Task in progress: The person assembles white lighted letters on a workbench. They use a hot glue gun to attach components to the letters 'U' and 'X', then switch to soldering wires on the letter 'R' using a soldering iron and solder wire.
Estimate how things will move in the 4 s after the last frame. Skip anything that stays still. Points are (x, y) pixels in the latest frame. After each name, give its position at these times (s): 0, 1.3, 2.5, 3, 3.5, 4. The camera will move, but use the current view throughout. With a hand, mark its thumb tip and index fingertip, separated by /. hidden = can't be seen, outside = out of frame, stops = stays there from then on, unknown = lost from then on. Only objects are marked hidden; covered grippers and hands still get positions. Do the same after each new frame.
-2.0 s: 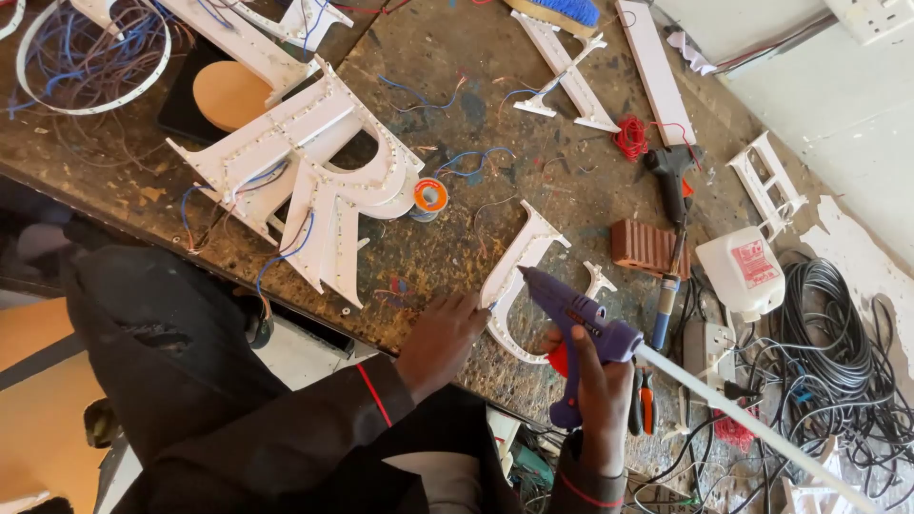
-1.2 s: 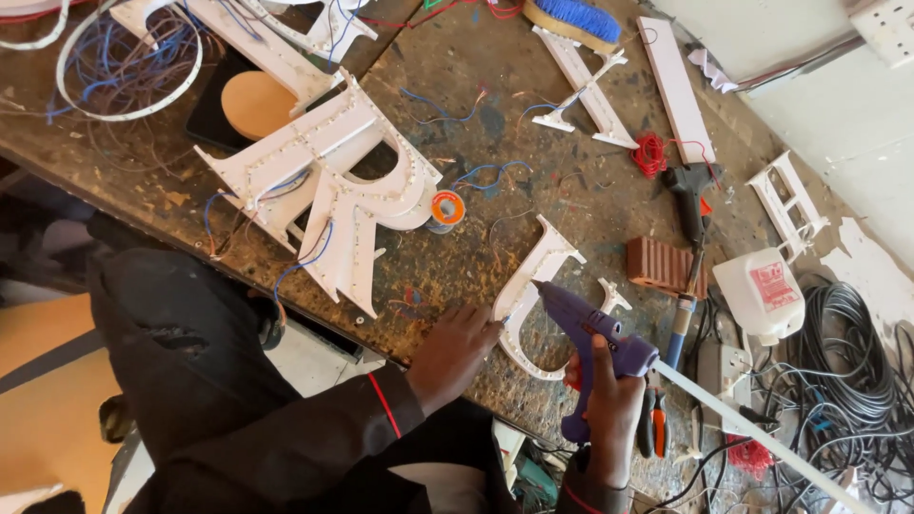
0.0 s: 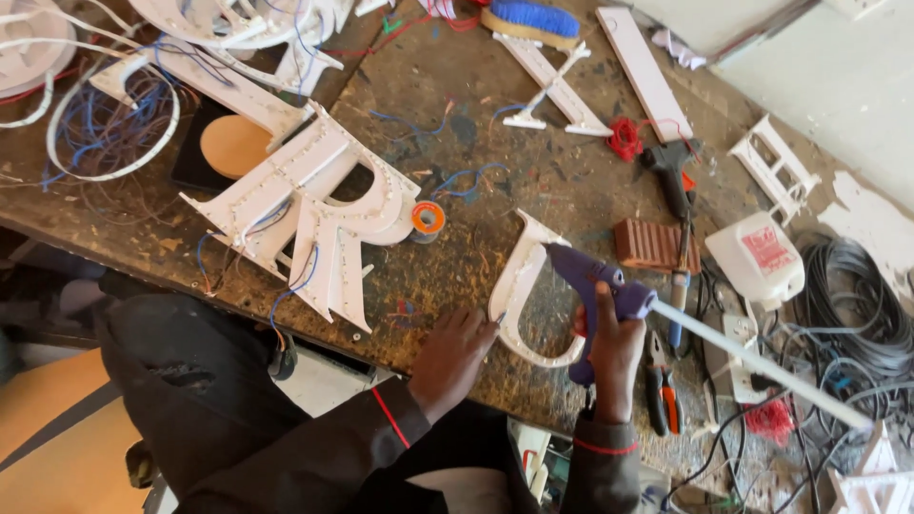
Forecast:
purple hot glue gun: (600, 286) (617, 311) (594, 389) (592, 386) (661, 379) (659, 403)
right hand: (603, 284)/(582, 313) (640, 318)/(618, 313) (596, 393)/(582, 404) (591, 392)/(580, 392) (666, 395)/(661, 376) (664, 408)/(646, 404)

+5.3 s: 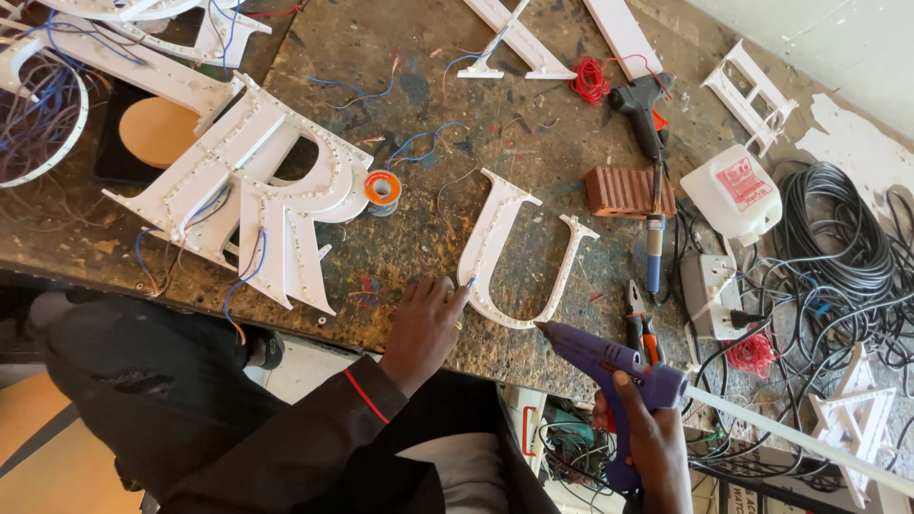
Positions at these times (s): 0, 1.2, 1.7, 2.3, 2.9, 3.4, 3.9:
purple hot glue gun: (617, 368) (643, 312) (633, 284) (632, 280) (628, 316) (612, 345) (612, 342)
left hand: (448, 319)/(464, 288) (448, 319)/(459, 290) (450, 317)/(455, 294) (451, 312)/(453, 293) (457, 303)/(458, 294) (473, 310)/(530, 284) (492, 315)/(528, 299)
right hand: (618, 375)/(610, 375) (651, 321)/(641, 306) (632, 290)/(614, 298) (632, 284)/(612, 299) (631, 325)/(624, 312) (602, 351)/(582, 349) (607, 353)/(588, 349)

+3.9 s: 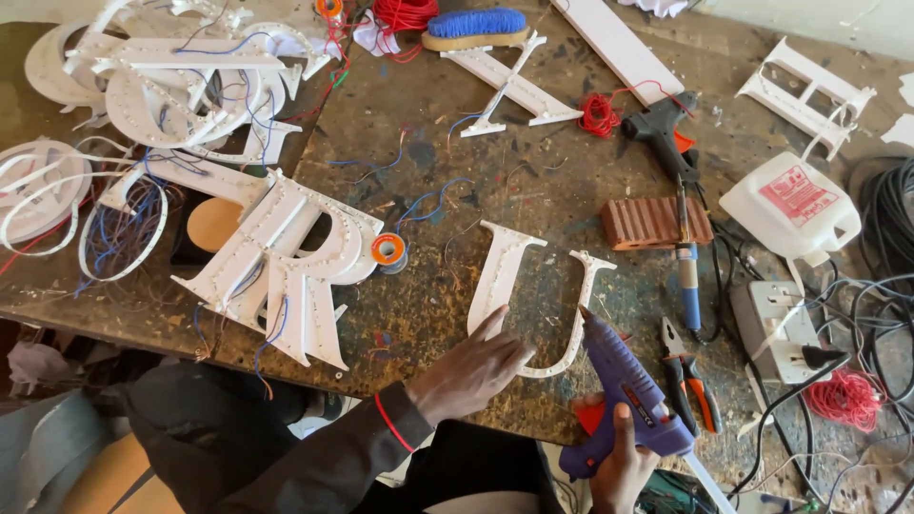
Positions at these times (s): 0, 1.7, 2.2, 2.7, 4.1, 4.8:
purple hot glue gun: (628, 388) hidden hidden (682, 416) (567, 360) (576, 363)
white letter U: (533, 300) (209, 40) (209, 40) hidden hidden hidden
white letter X: (506, 83) (507, 82) (508, 66) (507, 285) (490, 315) (493, 318)
left hand: (499, 363)/(532, 344) (485, 134)/(463, 106) (456, 87)/(450, 79) (437, 354)/(446, 334) (453, 395)/(444, 366) (455, 396)/(444, 365)

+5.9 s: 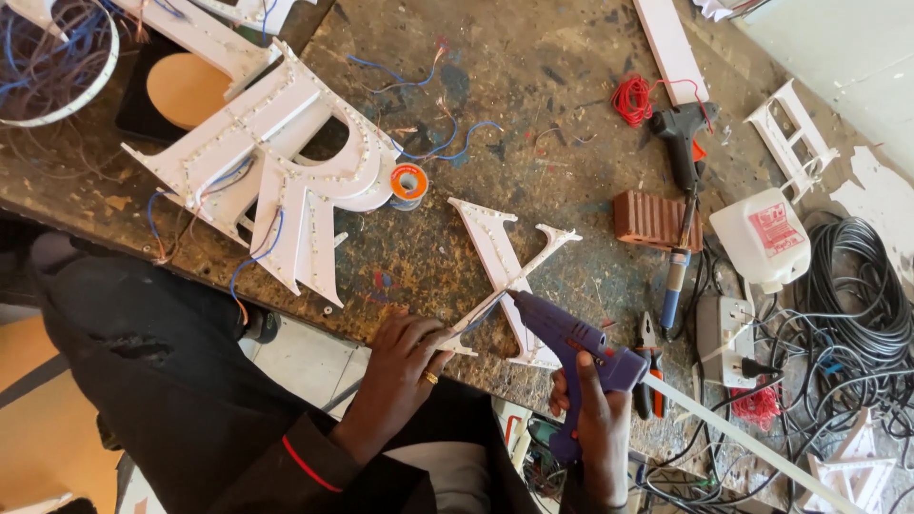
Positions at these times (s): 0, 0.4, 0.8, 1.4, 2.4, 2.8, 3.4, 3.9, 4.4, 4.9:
purple hot glue gun: (578, 346) (578, 348) (587, 353) (589, 345) (608, 391) (610, 391) (628, 429) (619, 426) (617, 413) (537, 394)
right hand: (582, 358)/(569, 340) (583, 357)/(568, 344) (587, 362)/(573, 358) (588, 356)/(576, 356) (610, 403)/(598, 398) (609, 401)/(596, 399) (631, 440)/(619, 433) (623, 435)/(611, 428) (613, 431)/(598, 414) (538, 411)/(525, 415)

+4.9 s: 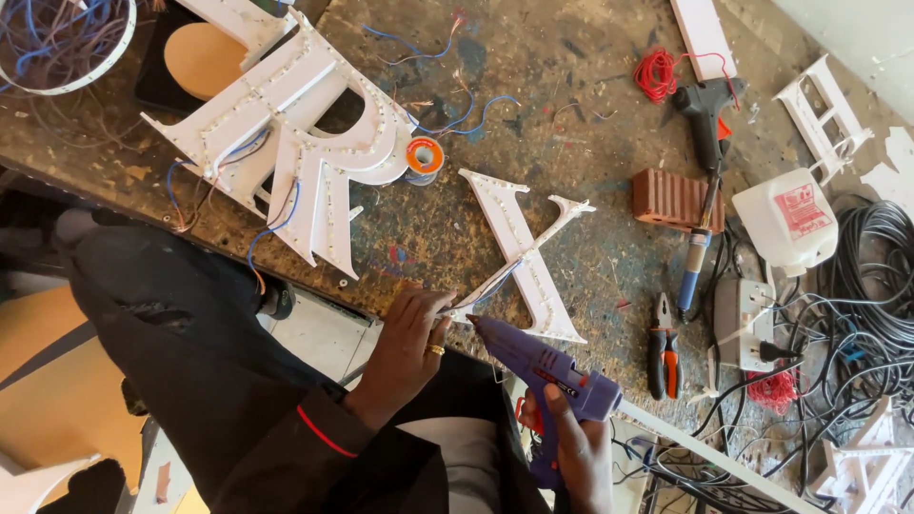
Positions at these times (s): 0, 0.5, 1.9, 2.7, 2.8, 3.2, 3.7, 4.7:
purple hot glue gun: (550, 371) (545, 368) (580, 345) (583, 347) (591, 354) (613, 325) (574, 275) (615, 297)
left hand: (448, 320)/(456, 295) (448, 319)/(455, 296) (446, 284)/(454, 274) (444, 290)/(453, 282) (446, 297)/(456, 290) (457, 336)/(460, 323) (445, 330)/(456, 324) (447, 327)/(457, 324)
right hand: (551, 387)/(537, 391) (547, 383)/(536, 383) (586, 357)/(573, 342) (583, 359)/(571, 348) (591, 368)/(581, 357) (619, 342)/(605, 325) (579, 284)/(567, 289) (620, 308)/(608, 302)

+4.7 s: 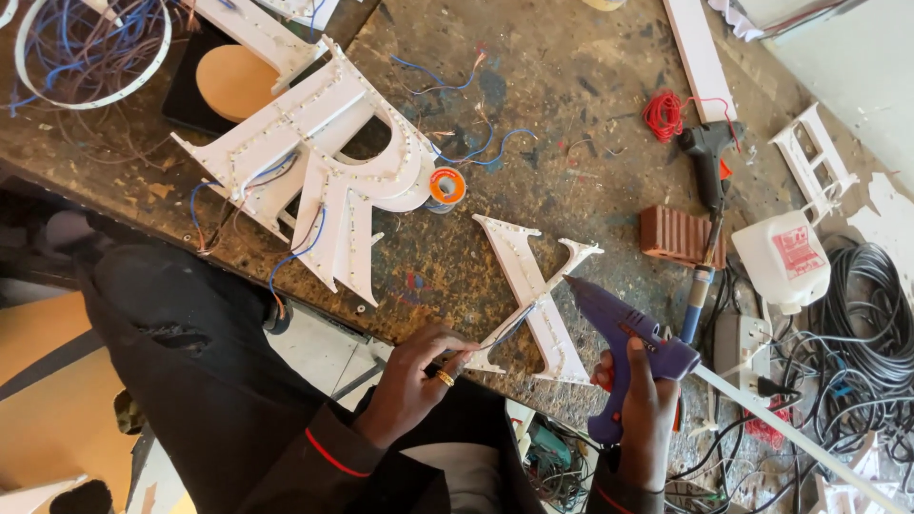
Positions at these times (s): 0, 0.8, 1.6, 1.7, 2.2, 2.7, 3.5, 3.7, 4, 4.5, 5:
purple hot glue gun: (628, 330) (637, 301) (630, 315) (619, 308) (580, 277) (578, 263) (620, 323) (608, 325) (608, 327) (632, 343) (644, 368)
right hand: (633, 341)/(620, 334) (637, 306)/(624, 302) (633, 328)/(622, 316) (623, 318)/(603, 321) (581, 290)/(569, 306) (579, 275)/(568, 283) (629, 336)/(612, 332) (614, 338)/(600, 332) (611, 341)/(603, 341) (643, 360)/(625, 343) (658, 388)/(635, 369)

